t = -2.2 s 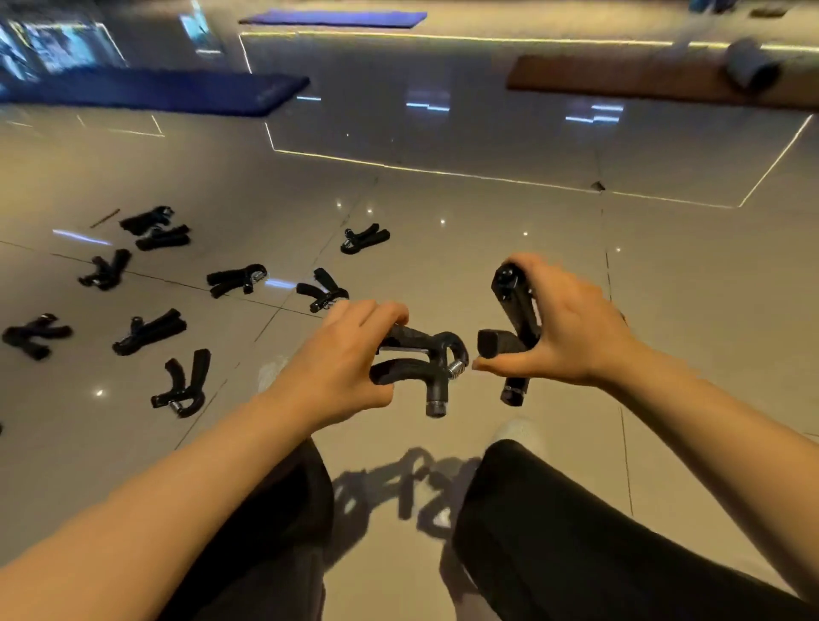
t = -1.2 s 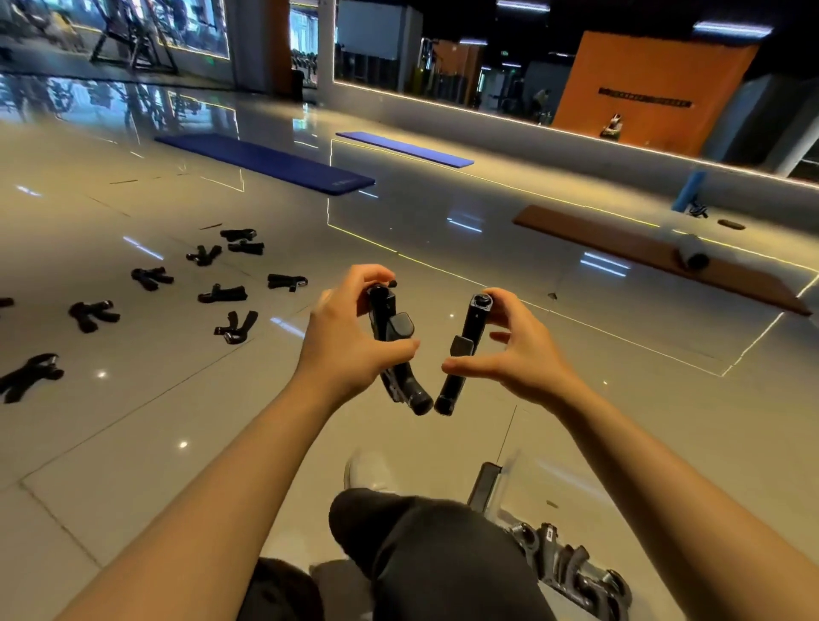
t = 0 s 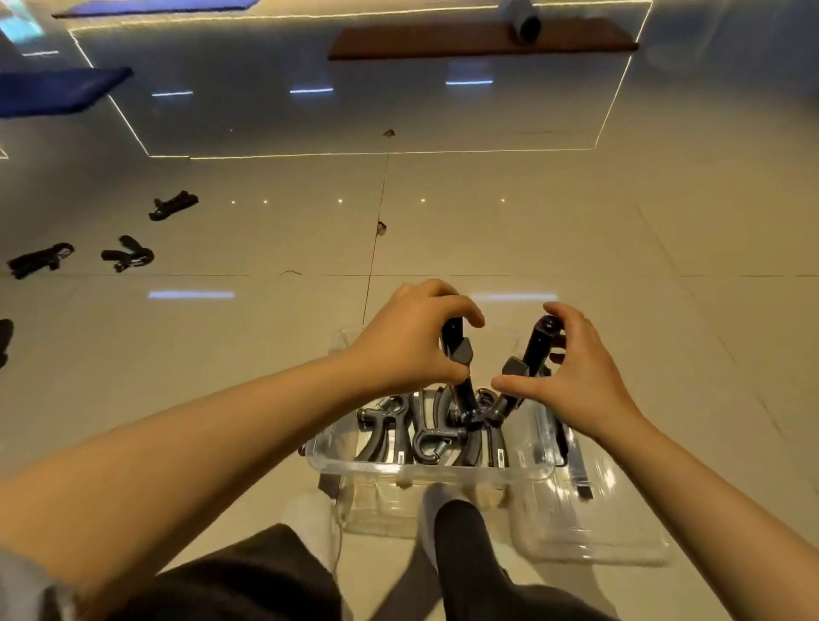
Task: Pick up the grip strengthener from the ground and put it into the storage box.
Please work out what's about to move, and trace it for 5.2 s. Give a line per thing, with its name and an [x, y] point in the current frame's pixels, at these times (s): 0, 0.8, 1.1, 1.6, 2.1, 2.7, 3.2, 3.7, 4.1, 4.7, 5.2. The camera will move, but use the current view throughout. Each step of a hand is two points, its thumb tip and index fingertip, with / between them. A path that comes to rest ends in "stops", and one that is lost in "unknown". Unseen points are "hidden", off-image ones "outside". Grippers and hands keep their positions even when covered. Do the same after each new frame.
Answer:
black grip strengthener: [459, 365] [373, 399] [368, 401] [367, 403] [369, 406] [369, 407] [360, 397] [331, 399] [336, 402] [350, 391] [438, 392]
black grip strengthener: [525, 368] [463, 398] [461, 398] [460, 395] [458, 400] [472, 428] [461, 424] stops
left hand: [472, 365]/[488, 315] [380, 402]/[368, 370] [373, 407]/[363, 369] [373, 411]/[367, 377] [376, 409]/[369, 376] [376, 413]/[370, 377] [368, 403]/[358, 366] [340, 409]/[327, 356] [342, 412]/[330, 364] [358, 405]/[331, 362] [402, 413]/[384, 378]
right hand: [490, 381]/[540, 298] [473, 434]/[488, 381] [483, 430]/[486, 368] [458, 430]/[476, 384] [451, 426]/[462, 396] [469, 406]/[456, 390] [454, 410]/[443, 395] [371, 396]/[359, 383] [388, 440]/[400, 385] [386, 410]/[390, 386] [461, 379]/[458, 357]

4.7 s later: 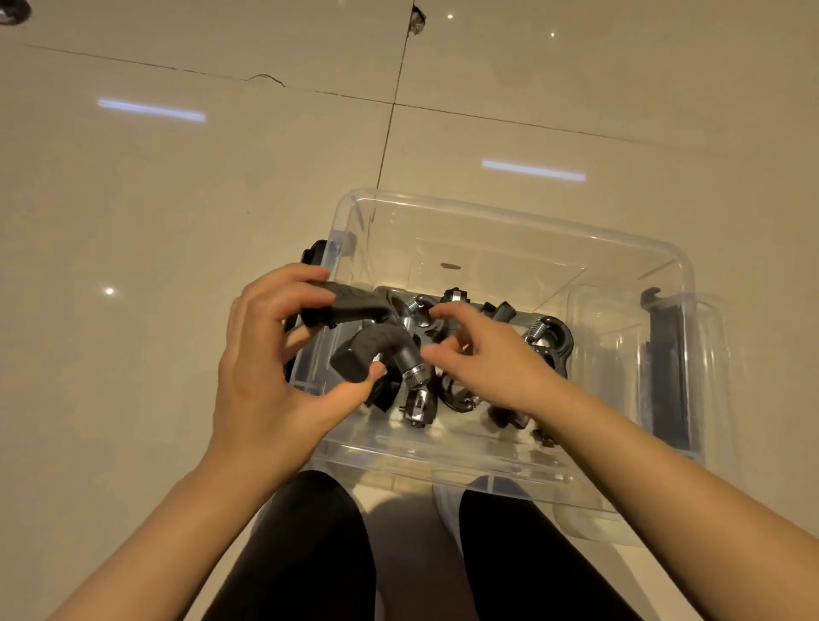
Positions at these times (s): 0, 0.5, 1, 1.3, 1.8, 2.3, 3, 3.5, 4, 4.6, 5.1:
black grip strengthener: [371, 333] [518, 338] [539, 367] [519, 348] [491, 361] [494, 362] [471, 345] [486, 390] [486, 390] hidden hidden
left hand: [387, 369]/[338, 279] [463, 380]/[432, 308] [429, 366]/[407, 321] [425, 363]/[407, 319] [420, 360]/[406, 318] [418, 360]/[405, 321] [416, 357]/[406, 327] [475, 418]/[484, 254] unknown
right hand: [420, 347]/[425, 303] [559, 319]/[561, 279] [568, 323]/[564, 313] [528, 318]/[516, 299] [536, 386]/[506, 379] [531, 371]/[508, 359] [513, 358]/[504, 347] [706, 370]/[691, 356] unknown

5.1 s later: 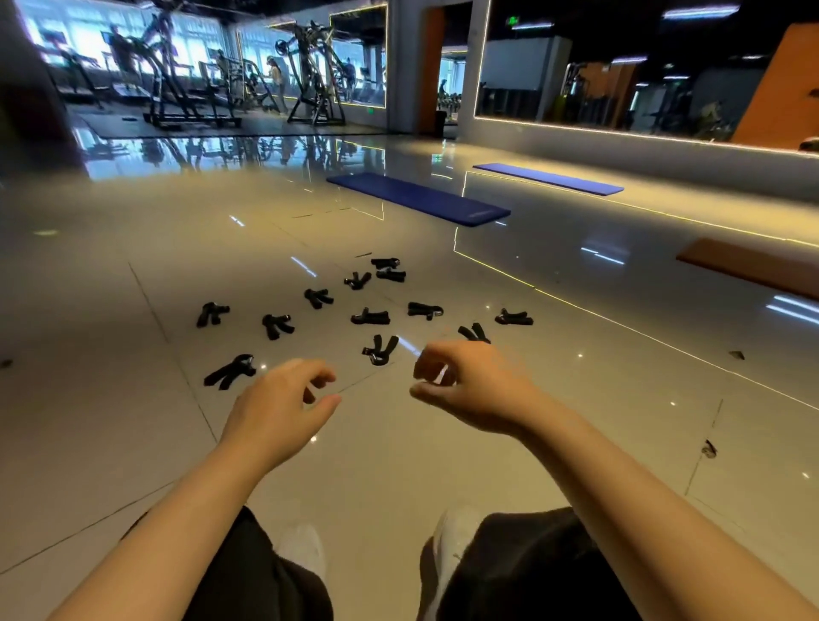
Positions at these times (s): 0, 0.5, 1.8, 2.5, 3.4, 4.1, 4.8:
black grip strengthener: [513, 318] [513, 318] [513, 318] [513, 318] [513, 318] [510, 316] [515, 334]
left hand: [341, 392]/[338, 377] [374, 320]/[374, 317] [468, 270]/[470, 267] [498, 253]/[501, 249] [496, 263]/[500, 260] [458, 335]/[479, 330] [473, 326]/[475, 317]
right hand: [410, 387]/[413, 374] [408, 335]/[407, 334] [519, 281]/[522, 282] [533, 274]/[535, 273] [522, 287]/[521, 282] [519, 321]/[518, 310] [514, 339]/[526, 338]

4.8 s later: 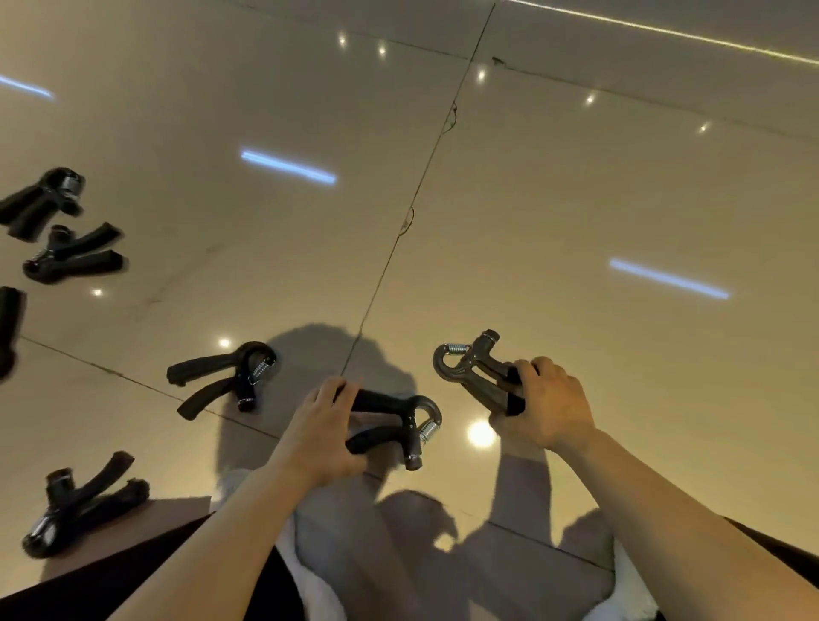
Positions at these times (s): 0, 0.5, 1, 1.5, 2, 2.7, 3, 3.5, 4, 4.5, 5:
black grip strengthener: [479, 371] [643, 558] hidden hidden hidden hidden hidden hidden hidden outside hidden
black grip strengthener: [394, 425] [388, 579] hidden hidden hidden hidden hidden hidden outside outside outside
left hand: [374, 455]/[362, 378] [420, 612]/[446, 481] unknown
right hand: [491, 417]/[508, 369] [595, 580]/[625, 436] unknown

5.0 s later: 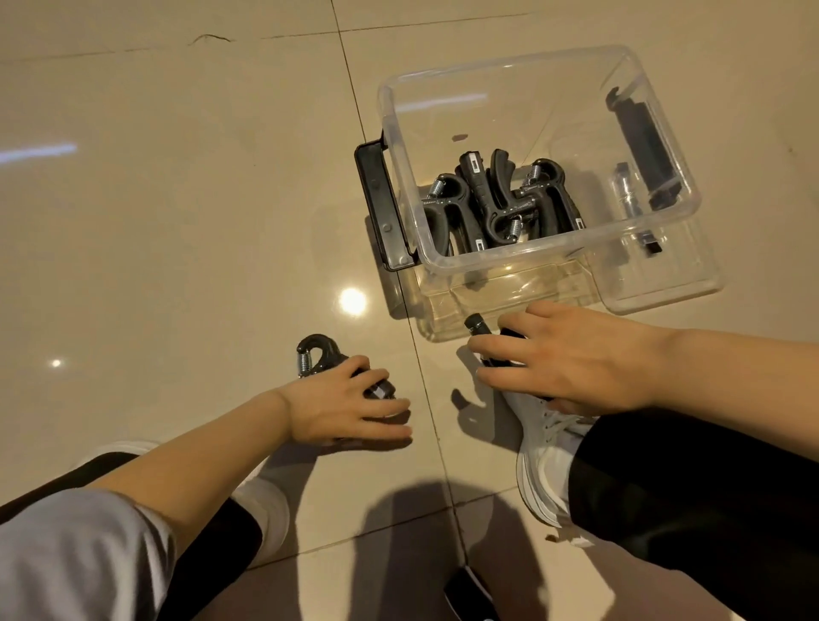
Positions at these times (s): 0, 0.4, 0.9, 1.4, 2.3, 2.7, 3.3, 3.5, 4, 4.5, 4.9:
black grip strengthener: [491, 341] [642, 355] outside [668, 82] [560, 166] [572, 200] [566, 146] stops
black grip strengthener: [340, 373] [434, 400] hidden [582, 95] [462, 177] [459, 181] [465, 166] [465, 171] [461, 219] [457, 217] [462, 211]
left hand: [359, 421]/[411, 418] [454, 451]/[491, 365] unknown
right hand: [555, 388]/[495, 362] [622, 386]/[519, 293] outside [672, 162]/[639, 98] [585, 210]/[539, 213] [542, 201]/[512, 171] [477, 175]/[462, 156] [489, 171]/[471, 157] [467, 200]/[437, 215] [492, 220]/[465, 166] [492, 172]/[443, 165]

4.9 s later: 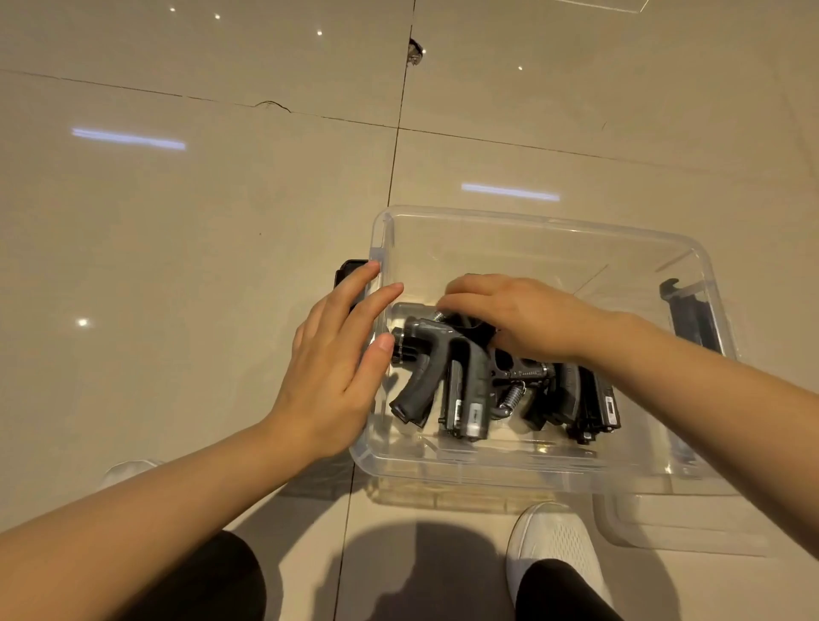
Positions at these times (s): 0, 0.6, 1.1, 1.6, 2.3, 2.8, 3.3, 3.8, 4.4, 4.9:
black grip strengthener: [445, 365] [434, 363] [428, 389] [428, 389] hidden hidden hidden hidden hidden hidden
right hand: [496, 329]/[441, 303] [472, 374]/[437, 313] unknown

